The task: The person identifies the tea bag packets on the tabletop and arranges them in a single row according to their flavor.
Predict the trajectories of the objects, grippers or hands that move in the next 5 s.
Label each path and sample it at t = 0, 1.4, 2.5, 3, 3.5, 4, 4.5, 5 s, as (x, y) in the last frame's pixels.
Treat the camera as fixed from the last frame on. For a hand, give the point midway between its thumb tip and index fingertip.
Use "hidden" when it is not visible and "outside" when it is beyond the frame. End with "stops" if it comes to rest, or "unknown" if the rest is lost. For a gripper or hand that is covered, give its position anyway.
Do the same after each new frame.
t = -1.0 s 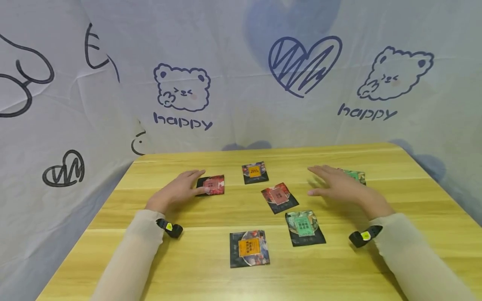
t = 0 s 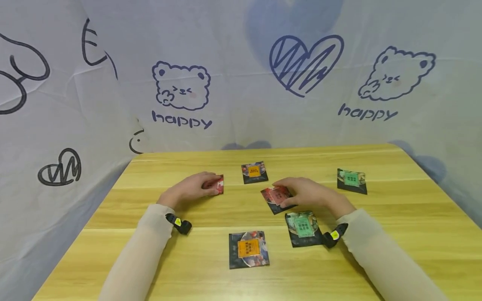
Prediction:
red tea bag packet: (212, 185) (206, 194) (203, 203) (199, 204) (195, 209) stops
left hand: (219, 181) (212, 190) (207, 200) (205, 200) (199, 203) (199, 206) stops

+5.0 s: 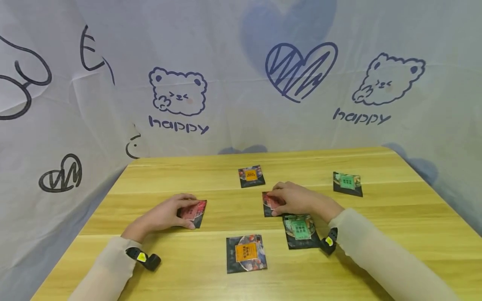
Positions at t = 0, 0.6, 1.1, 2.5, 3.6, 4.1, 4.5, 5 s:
red tea bag packet: (277, 203) (263, 209) (253, 210) (228, 213) (221, 213) stops
right hand: (265, 201) (252, 205) (242, 207) (218, 209) (212, 209) (212, 208) (211, 205) (218, 206)

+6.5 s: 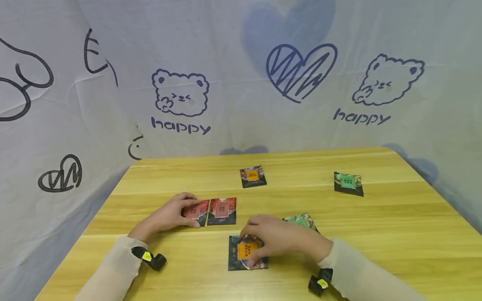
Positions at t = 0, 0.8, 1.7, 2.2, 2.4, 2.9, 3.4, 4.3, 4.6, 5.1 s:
orange tea bag packet: (248, 252) (249, 249) (251, 248) (252, 244) (254, 244) (253, 243) (255, 239) (254, 234) (255, 230) (255, 228)
right hand: (242, 245) (246, 245) (246, 242) (247, 236) (250, 233) (244, 240) (246, 237) (246, 231) (246, 228) (245, 226)

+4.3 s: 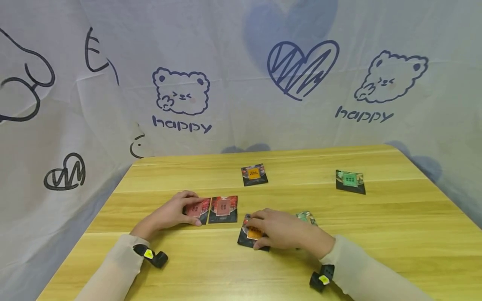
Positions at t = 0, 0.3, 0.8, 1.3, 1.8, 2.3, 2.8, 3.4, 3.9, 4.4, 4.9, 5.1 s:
orange tea bag packet: (255, 232) (256, 229) (256, 227) (257, 221) (256, 217) (257, 212) stops
right hand: (247, 230) (247, 227) (246, 225) (247, 219) (245, 215) (245, 211) (242, 207) (241, 206) (240, 207) (242, 203) (246, 192) (246, 186)

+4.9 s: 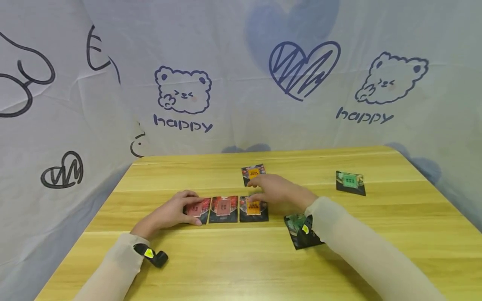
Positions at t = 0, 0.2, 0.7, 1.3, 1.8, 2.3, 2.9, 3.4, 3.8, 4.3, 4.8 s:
orange tea bag packet: (255, 175) (255, 175) (254, 174) (254, 175) (254, 176) (255, 176) (261, 177) (269, 179) (273, 183) (281, 186) (282, 191)
right hand: (245, 191) (246, 185) (247, 174) (246, 170) (244, 173) (244, 173) (250, 176) (256, 179) (261, 182) (267, 185) (270, 189)

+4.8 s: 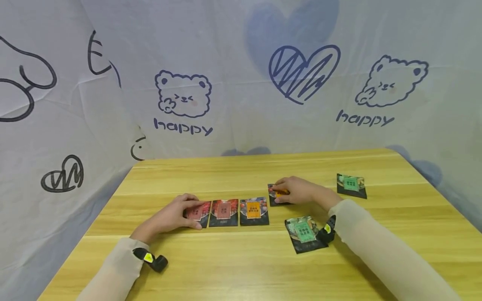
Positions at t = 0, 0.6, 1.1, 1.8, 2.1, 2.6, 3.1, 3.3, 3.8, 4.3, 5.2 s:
orange tea bag packet: (282, 194) (285, 198) (286, 201) (285, 205) (284, 208) stops
right hand: (270, 191) (272, 196) (274, 199) (272, 202) (271, 205) (271, 207) (271, 207) (272, 205) (279, 203) (291, 215) (297, 221)

